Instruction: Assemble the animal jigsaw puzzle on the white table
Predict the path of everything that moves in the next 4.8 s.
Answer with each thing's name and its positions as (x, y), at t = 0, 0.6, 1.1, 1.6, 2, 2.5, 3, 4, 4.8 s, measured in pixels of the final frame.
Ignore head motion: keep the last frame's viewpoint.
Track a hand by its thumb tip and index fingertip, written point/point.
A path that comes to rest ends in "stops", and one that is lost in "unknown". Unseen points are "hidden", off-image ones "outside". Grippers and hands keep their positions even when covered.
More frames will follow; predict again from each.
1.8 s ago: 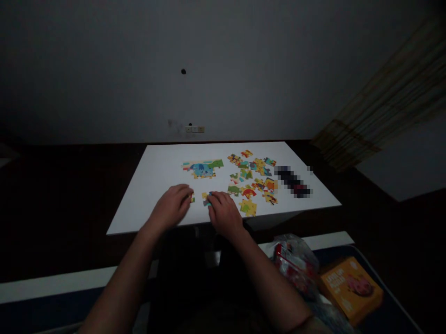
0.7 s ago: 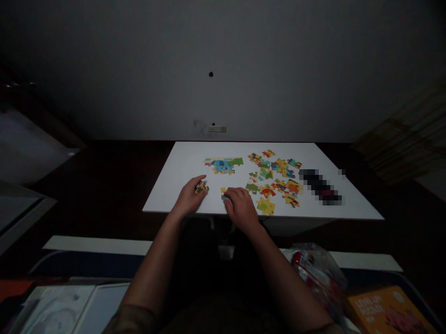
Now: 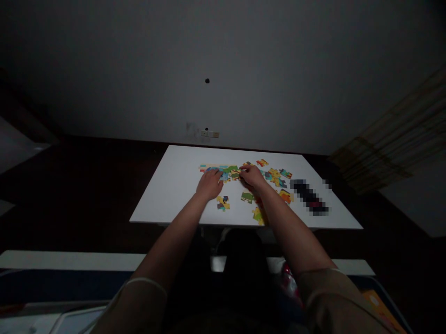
right hand: (243, 172)/(240, 168) (235, 173)/(237, 171) (235, 179)/(231, 173) unknown

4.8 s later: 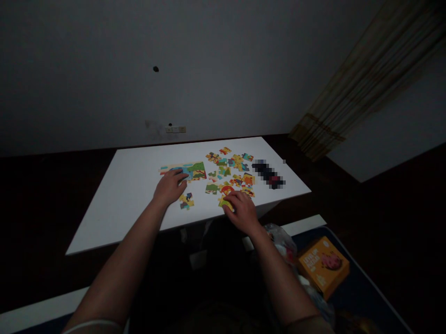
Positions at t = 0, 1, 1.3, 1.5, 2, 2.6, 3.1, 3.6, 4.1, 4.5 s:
right hand: (226, 205)/(224, 200) (227, 205)/(224, 200) (227, 205)/(224, 200) (227, 205)/(224, 200) (227, 205)/(224, 200) (227, 205)/(224, 200) (236, 206)/(234, 204) (232, 214)/(232, 208) (235, 213)/(236, 208) (234, 207)/(235, 200)

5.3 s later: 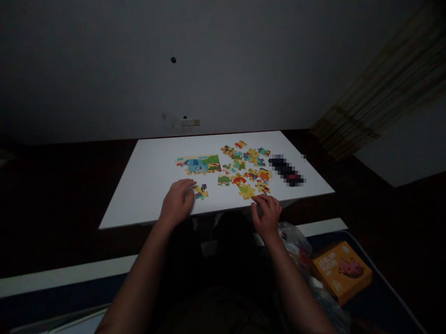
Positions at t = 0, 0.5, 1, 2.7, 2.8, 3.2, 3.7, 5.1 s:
yellow and dark blue puzzle piece: (201, 191) (212, 190) (219, 190) stops
blue and yellow puzzle piece: hidden hidden hidden hidden hidden (186, 188) (185, 187) (175, 189)
left hand: (193, 192)/(198, 183) (216, 209)/(219, 198) (196, 195)/(196, 182) (180, 198)/(183, 183) (180, 202)/(184, 186) (179, 205)/(185, 193) (180, 202)/(187, 191) (180, 200)/(184, 191)
right hand: (255, 204)/(253, 199) (255, 205)/(253, 198) (266, 189)/(262, 182) unknown

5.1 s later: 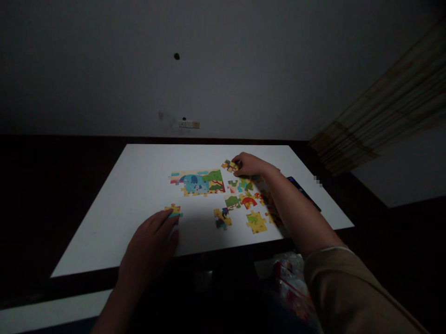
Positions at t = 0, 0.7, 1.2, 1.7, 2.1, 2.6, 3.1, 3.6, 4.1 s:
yellow puzzle piece with brown stripes: hidden (231, 165) (215, 179) (187, 230) (187, 230) (186, 229) (177, 233) (176, 239) (176, 240)
orange and red puzzle piece: hidden hidden hidden (234, 182) (235, 174) (226, 169) (188, 222) (186, 231) (183, 234)
left hand: (174, 232)/(180, 219) (167, 234)/(175, 222) (161, 240)/(170, 227) (159, 238)/(166, 228) (164, 239)/(170, 225) (171, 252)/(186, 237) (180, 267)/(188, 248) (172, 275)/(183, 260) (169, 270)/(178, 256)
right hand: (236, 174)/(232, 165) (230, 165)/(231, 162) (221, 178)/(218, 164) (201, 209)/(198, 202) (239, 179)/(236, 167) (230, 169)/(230, 163) (196, 209)/(196, 201) (191, 216)/(182, 213) (189, 219)/(180, 216)

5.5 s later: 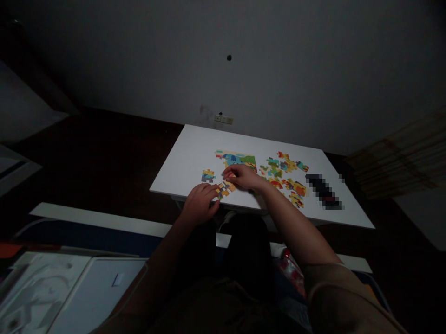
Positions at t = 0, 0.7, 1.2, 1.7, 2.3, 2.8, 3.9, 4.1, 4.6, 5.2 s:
blue and yellow puzzle piece: (208, 175) (208, 175) (208, 175) (208, 175) (208, 175) (208, 175) (197, 190) (197, 190) (201, 187) (204, 188)
yellow puzzle piece with brown stripes: (221, 191) (219, 191) (222, 187) (221, 184) (224, 183) (223, 185) (214, 183) (212, 178) stops
orange and red puzzle piece: (229, 185) (226, 189) (231, 184) (234, 185) (236, 184) (236, 186) (226, 184) (223, 181) stops
left hand: (217, 201)/(223, 195) (220, 199)/(222, 195) (218, 196)/(225, 190) (225, 200)/(230, 188) (223, 200)/(229, 187) (223, 203)/(230, 187) (198, 196)/(200, 187) (198, 196)/(200, 188) (205, 191)/(201, 178) (201, 194)/(206, 177)
right hand: (227, 179)/(223, 176) (227, 183)/(224, 182) (232, 199)/(225, 192) (225, 208)/(223, 191) (228, 204)/(225, 189) (226, 204)/(224, 190) (218, 202)/(217, 187) (212, 201)/(214, 183) (209, 201)/(213, 181) (214, 200)/(214, 182)

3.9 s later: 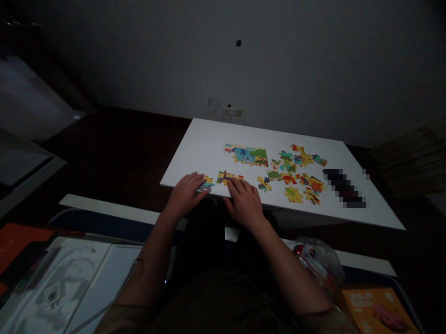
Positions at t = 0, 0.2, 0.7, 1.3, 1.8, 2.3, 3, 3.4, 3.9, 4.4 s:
blue and yellow puzzle piece: (206, 184) (206, 184) (210, 180) (213, 182) (216, 182) (217, 184) (222, 185) (223, 184) (223, 183) hidden
yellow puzzle piece with brown stripes: (223, 177) (221, 171) (221, 171) (221, 172) (223, 170) (222, 171) (223, 173) (223, 172) (224, 170) (215, 160)
orange and red puzzle piece: (236, 178) (233, 175) (231, 175) (230, 173) (231, 171) (230, 173) (234, 174) (234, 174) (235, 172) (226, 164)
left hand: (207, 190)/(209, 181) (207, 190)/(209, 182) (214, 185)/(210, 172) (210, 188)/(214, 171) (214, 188)/(222, 176) (221, 191)/(221, 173) (226, 191)/(225, 184) (225, 193)/(229, 181) (230, 195)/(229, 178) (229, 178)/(225, 161)
right hand: (228, 197)/(226, 181) (221, 195)/(223, 177) (219, 195)/(222, 175) (223, 195)/(223, 176) (223, 195)/(224, 175) (229, 194)/(230, 170) (240, 190)/(237, 171) (238, 192)/(232, 175) (238, 193)/(230, 185) (258, 212)/(253, 212)

